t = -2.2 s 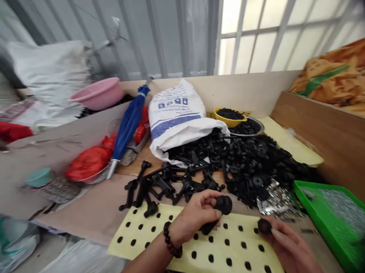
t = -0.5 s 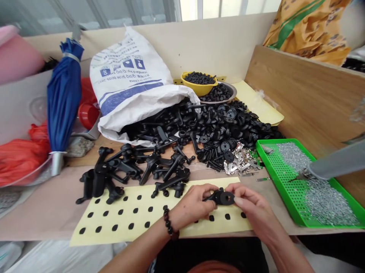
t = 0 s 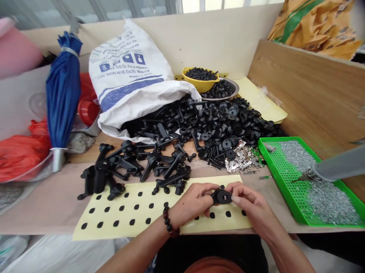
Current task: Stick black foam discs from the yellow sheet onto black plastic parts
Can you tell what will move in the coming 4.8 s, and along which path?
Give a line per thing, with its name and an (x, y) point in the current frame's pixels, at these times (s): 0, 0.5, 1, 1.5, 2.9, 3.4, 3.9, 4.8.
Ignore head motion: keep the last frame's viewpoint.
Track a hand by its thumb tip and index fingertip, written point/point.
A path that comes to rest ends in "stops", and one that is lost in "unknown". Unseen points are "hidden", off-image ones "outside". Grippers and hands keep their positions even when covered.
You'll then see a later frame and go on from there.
black plastic handle part: (216, 197) (215, 199) (215, 198) (215, 198) (207, 201) (191, 222) hidden hidden
black foam disc: (224, 197) (223, 199) (222, 198) (223, 198) (214, 202) (196, 216) hidden hidden
left hand: (213, 201)/(224, 191) (213, 200)/(225, 193) (214, 198)/(225, 193) (218, 198)/(223, 193) (215, 201)/(214, 196) (196, 214)/(199, 210) unknown
right hand: (232, 196)/(236, 203) (231, 197)/(235, 203) (231, 198)/(234, 205) (230, 197)/(234, 204) (229, 200)/(222, 197) (204, 221)/(191, 210) (230, 183)/(227, 186) (247, 163)/(244, 163)

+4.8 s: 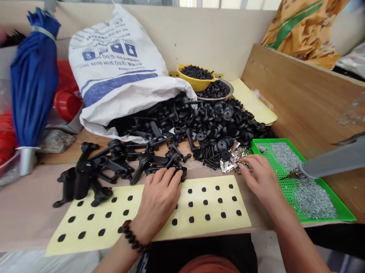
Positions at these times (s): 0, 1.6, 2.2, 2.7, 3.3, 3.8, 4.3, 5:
yellow backing sheet with small black dots: (154, 212) (154, 212) (171, 228) (207, 218) (210, 133) outside (206, 54) (206, 54)
right hand: (243, 163)/(239, 163) (224, 193)/(220, 183) (228, 194)/(229, 201) unknown

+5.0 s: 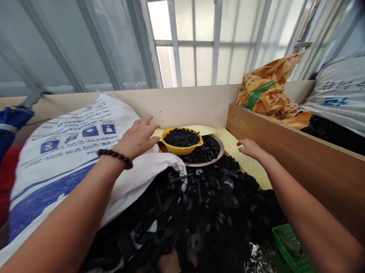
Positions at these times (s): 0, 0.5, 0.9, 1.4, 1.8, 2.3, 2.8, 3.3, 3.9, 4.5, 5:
left hand: (157, 137)/(159, 128) (183, 183)/(193, 174) (184, 195)/(198, 187) (191, 210)/(204, 200) (193, 216)/(205, 206) (191, 221)/(205, 213) (196, 229)/(212, 219) (202, 225)/(216, 216) (239, 165)/(237, 161) (240, 165)/(239, 160) (252, 162)/(249, 159)
right hand: (236, 148)/(236, 145) (246, 168)/(246, 165) (255, 175)/(255, 173) (258, 186)/(257, 183) (259, 186)/(258, 184) (257, 182)/(256, 180) (262, 167)/(264, 165) (268, 170)/(271, 169) (245, 170)/(245, 167) (243, 168)/(243, 166) (252, 158)/(253, 159)

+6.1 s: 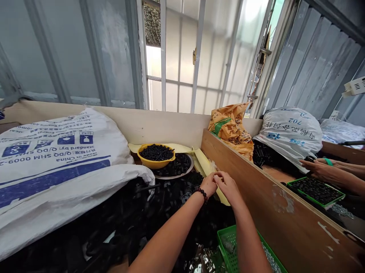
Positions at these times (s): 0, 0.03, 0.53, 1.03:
yellow sheet of large black foam discs: (210, 171) (210, 171) (216, 179) (206, 171)
left hand: (223, 180)/(222, 177) (223, 180)/(222, 177) (222, 168)/(222, 164) (193, 159)/(195, 142)
right hand: (216, 176)/(213, 175) (217, 176)/(214, 176) (221, 176)/(222, 172) (216, 176)/(213, 179)

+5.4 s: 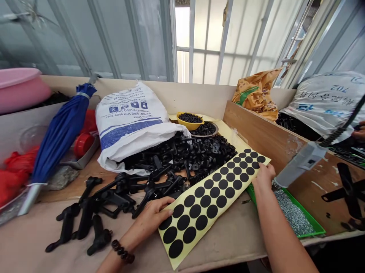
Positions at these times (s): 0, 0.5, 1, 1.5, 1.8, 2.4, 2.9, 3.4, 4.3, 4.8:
yellow sheet of large black foam discs: (216, 196) (227, 197) (230, 198) (231, 197) stops
black foam disc: (165, 221) (165, 221) (165, 221) (165, 221) (165, 221) (165, 221) (175, 225) (176, 224) (175, 226) (197, 206)
left hand: (178, 210)/(180, 210) (182, 213)/(190, 207) (181, 238)/(186, 227) (181, 250)/(186, 234) (182, 247)/(184, 228) (182, 247)/(185, 230) (182, 247)/(183, 231) (182, 246)/(184, 229) (166, 239)/(176, 228) (185, 190)/(185, 194)
right hand: (258, 154)/(259, 152) (211, 200)/(206, 193) (205, 207)/(200, 201) (188, 223)/(183, 223) (188, 221)/(184, 224) (187, 220)/(185, 225) (188, 222)/(186, 226) (189, 220)/(187, 224) (189, 228)/(188, 235) (205, 205)/(209, 211)

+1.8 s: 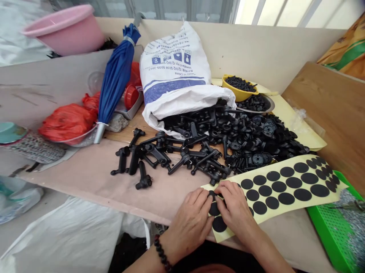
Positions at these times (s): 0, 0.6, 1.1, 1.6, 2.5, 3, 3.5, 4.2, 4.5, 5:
black foam disc: (212, 196) (212, 196) (211, 197) (212, 197) (211, 198) (242, 191) (260, 192) (246, 207) (240, 204) (237, 203)
black plastic handle part: hidden hidden hidden hidden hidden (224, 173) (237, 181) (225, 198) (223, 199) (224, 202)
left hand: (211, 216)/(215, 201) (211, 216)/(215, 203) (211, 216)/(214, 203) (212, 215)/(215, 202) (199, 204)/(210, 199) (222, 166)/(220, 170) (233, 191)/(235, 190) (230, 213)/(232, 192) (227, 213)/(232, 190) (224, 216)/(235, 204)
right hand: (220, 196)/(215, 197) (219, 194)/(216, 198) (220, 197)/(218, 200) (222, 196)/(219, 198) (220, 203)/(220, 209) (249, 192)/(251, 199) (262, 191)/(265, 198) (253, 206)/(256, 214) (247, 203)/(252, 212) (244, 202)/(249, 210)

